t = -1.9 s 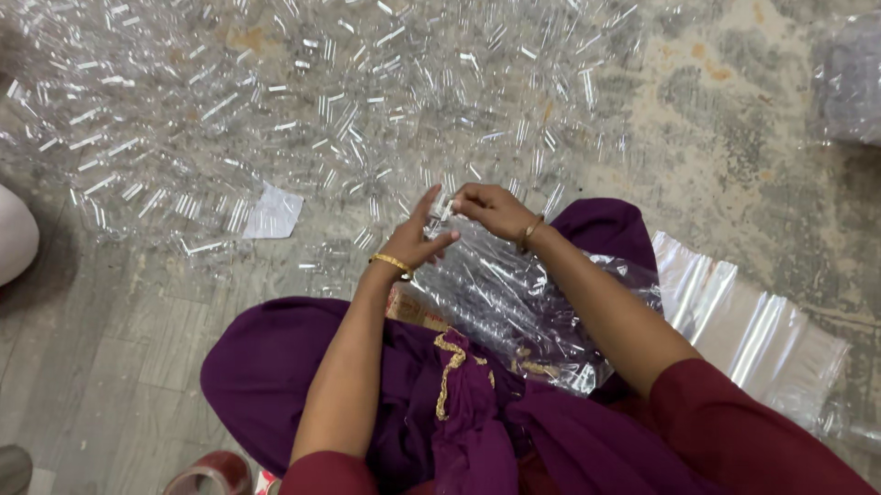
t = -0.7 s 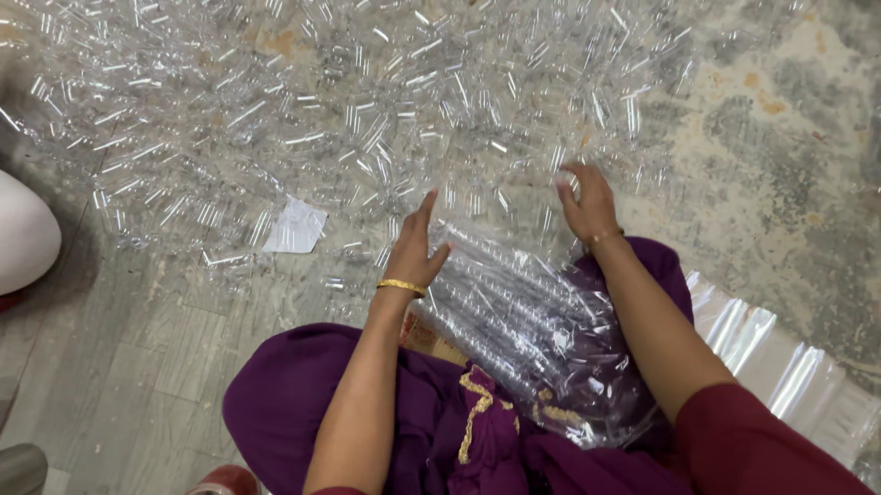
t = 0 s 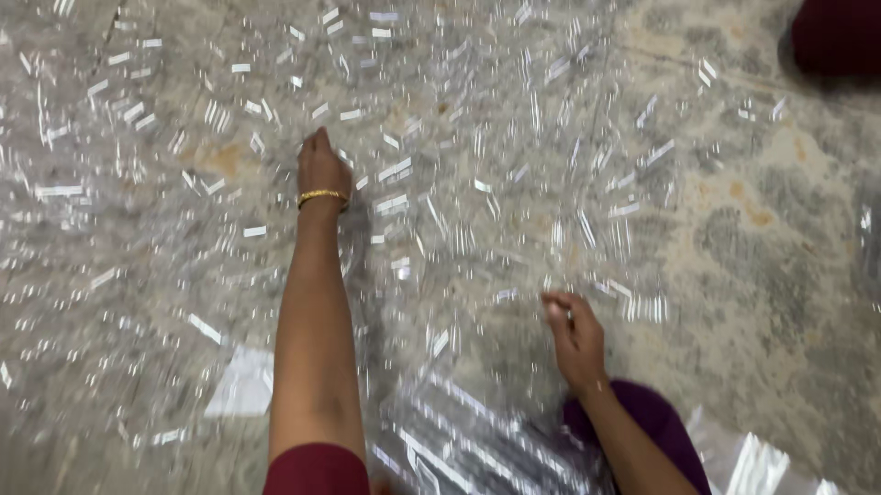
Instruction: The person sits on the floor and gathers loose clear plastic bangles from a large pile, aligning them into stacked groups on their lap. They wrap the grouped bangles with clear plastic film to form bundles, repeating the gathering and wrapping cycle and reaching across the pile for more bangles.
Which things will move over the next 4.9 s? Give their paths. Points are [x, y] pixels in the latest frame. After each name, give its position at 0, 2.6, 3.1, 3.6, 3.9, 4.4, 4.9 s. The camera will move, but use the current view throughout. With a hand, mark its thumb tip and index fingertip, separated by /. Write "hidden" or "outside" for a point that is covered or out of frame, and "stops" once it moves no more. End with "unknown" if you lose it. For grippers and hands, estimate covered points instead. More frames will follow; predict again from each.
clear plastic bag filled with rows of clear pieces: [475, 447] [475, 447] [475, 447] [475, 447] [503, 426] [491, 448] [500, 453]
left hand: [333, 155]/[324, 133] [306, 191]/[285, 168] [349, 200]/[343, 150] [416, 329]/[402, 274] [524, 455]/[523, 412] outside [438, 423]/[439, 400]

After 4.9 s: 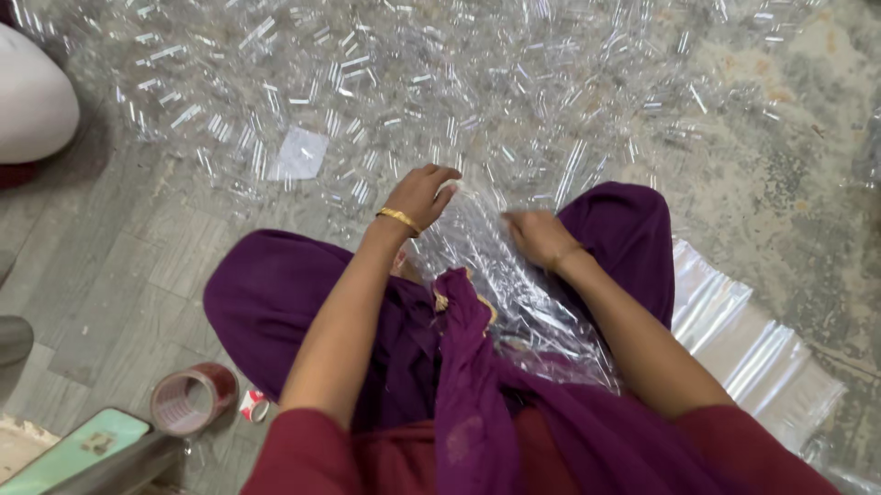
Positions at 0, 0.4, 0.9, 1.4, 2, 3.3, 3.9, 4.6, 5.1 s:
clear plastic bag filled with rows of clear pieces: [498, 282] [522, 302] [519, 306] [507, 291] [521, 314] [497, 297] [512, 304] [500, 287] [500, 287]
stacked row of clear plastic pieces: hidden hidden hidden hidden hidden hidden hidden [379, 158] [330, 156]
left hand: [457, 189]/[460, 177] [511, 184]/[510, 162] [505, 219]/[508, 210] [478, 213]/[489, 201] [543, 263]/[534, 257] [400, 189]/[371, 139] [464, 187]/[469, 175] [392, 163]/[370, 147] [331, 147]/[326, 145]
right hand: [509, 226]/[501, 213] [524, 261]/[513, 248] [534, 233]/[527, 223] [517, 200]/[509, 190] [574, 141]/[580, 139] [492, 228]/[499, 223] [487, 226]/[497, 224] [506, 206]/[508, 210] [549, 165]/[547, 164]

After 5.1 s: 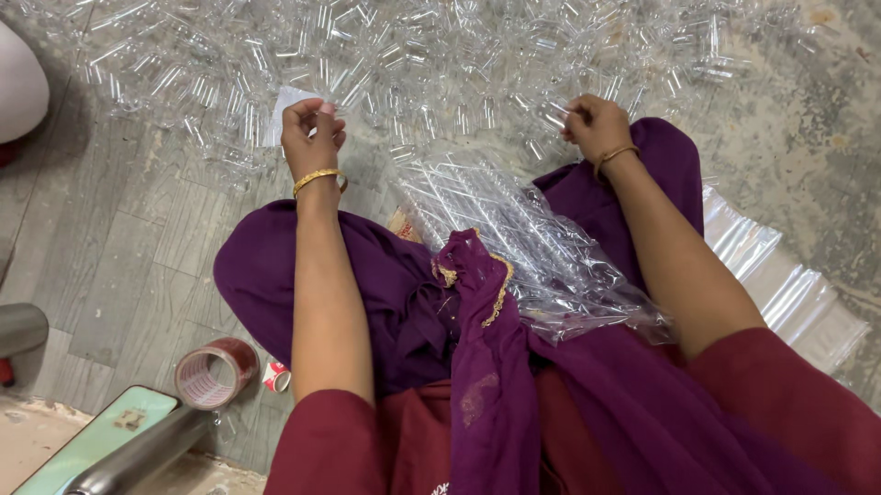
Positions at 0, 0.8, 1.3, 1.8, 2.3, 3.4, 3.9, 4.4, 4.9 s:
stacked row of clear plastic pieces: [328, 115] [328, 116] [331, 113] [330, 113] [416, 121] [426, 137] [430, 130] [440, 124] [421, 114]
left hand: [328, 105]/[322, 104] [317, 107]/[318, 103] [320, 107]/[323, 104] [321, 108]/[324, 105] [400, 127]/[400, 104] [439, 148]/[423, 118] [442, 148]/[425, 115] [444, 152]/[428, 121] [423, 144]/[401, 116]
right hand: [564, 112]/[562, 111] [559, 120]/[558, 118] [558, 120]/[558, 118] [557, 122]/[557, 119] [485, 100]/[478, 96] [557, 73]/[558, 67] [515, 89]/[514, 73] [479, 95]/[469, 79] [494, 95]/[505, 65]

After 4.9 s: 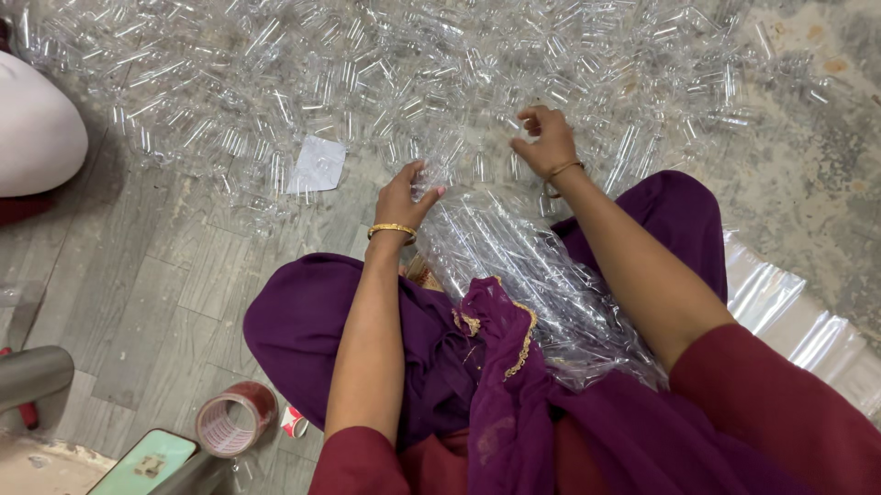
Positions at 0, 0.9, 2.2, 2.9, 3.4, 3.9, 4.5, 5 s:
clear plastic bag filled with rows of clear pieces: [530, 285] [530, 285] [530, 285] [530, 285] [530, 285] [530, 285] [530, 285] [575, 259]
stacked row of clear plastic pieces: [440, 162] [429, 161] [435, 143] [467, 151] [481, 131] [432, 88] [435, 90] [796, 170]
left hand: [443, 191]/[421, 164] [409, 199]/[402, 161] [415, 191]/[402, 151] [426, 200]/[423, 160] [417, 196]/[411, 158] [432, 176]/[414, 140] [474, 166]/[476, 151] [556, 146]/[562, 138]
right hand: [512, 142]/[522, 114] [524, 131]/[520, 127] [540, 86]/[527, 62] [529, 121]/[520, 125] [539, 111]/[560, 84] [523, 132]/[544, 97] [510, 190]/[505, 149] [768, 271]/[802, 222]

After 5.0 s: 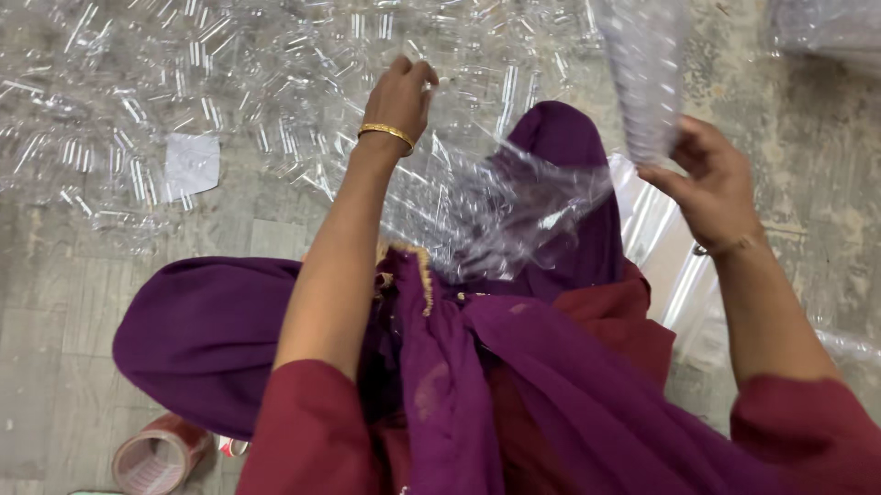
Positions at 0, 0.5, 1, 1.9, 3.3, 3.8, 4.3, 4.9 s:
clear plastic bag filled with rows of clear pieces: [475, 206] [440, 177] [454, 194] [490, 194] [661, 486] [538, 257] [724, 182] outside
stacked row of clear plastic pieces: [644, 76] [628, 254] [576, 202] [501, 149] hidden hidden hidden hidden
left hand: [436, 98]/[440, 88] [561, 171]/[566, 163] [639, 237]/[639, 222] [719, 246]/[742, 236] outside [457, 245]/[465, 239] [688, 189]/[698, 120] [648, 180]/[616, 151]
right hand: [640, 177]/[659, 125] [677, 292]/[697, 261] [643, 280]/[675, 257] [611, 216]/[620, 190] outside [648, 248]/[630, 257] [725, 246]/[766, 235] outside

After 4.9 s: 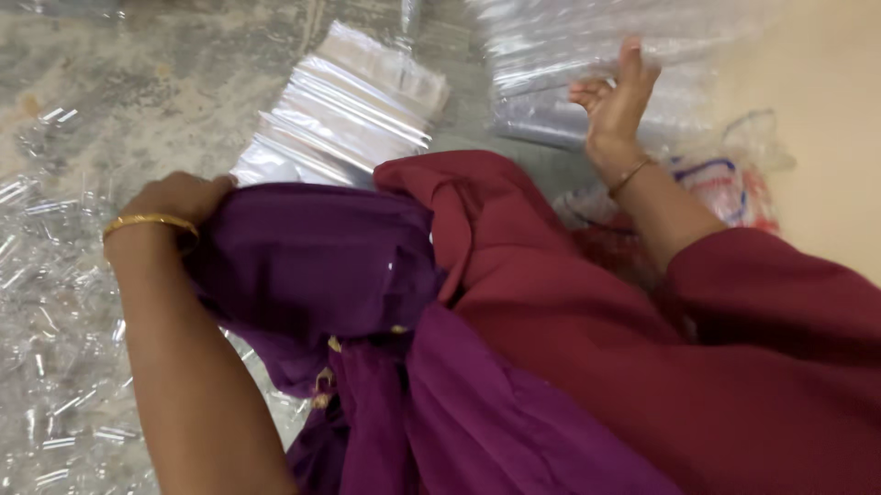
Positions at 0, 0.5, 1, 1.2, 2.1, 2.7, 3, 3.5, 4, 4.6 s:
empty clear plastic bag: [351, 117] [351, 117] [351, 117] [351, 117] [351, 117] [351, 117] [282, 112] [245, 132] outside outside
left hand: [231, 179]/[207, 200] [205, 174]/[192, 191] [205, 184]/[192, 198] [202, 187]/[189, 203] [229, 204]/[226, 214] [273, 165]/[241, 168] [310, 151]/[295, 150] [228, 147]/[251, 153] outside [120, 472]/[143, 471]
right hand: [632, 49]/[623, 43] [665, 34]/[635, 74] [692, 41]/[705, 53] [643, 29]/outside [274, 151]/[243, 147] [276, 133]/[266, 125] [270, 94]/[265, 88] [241, 136]/[237, 144] [302, 127]/[290, 130] [161, 396]/[136, 410]

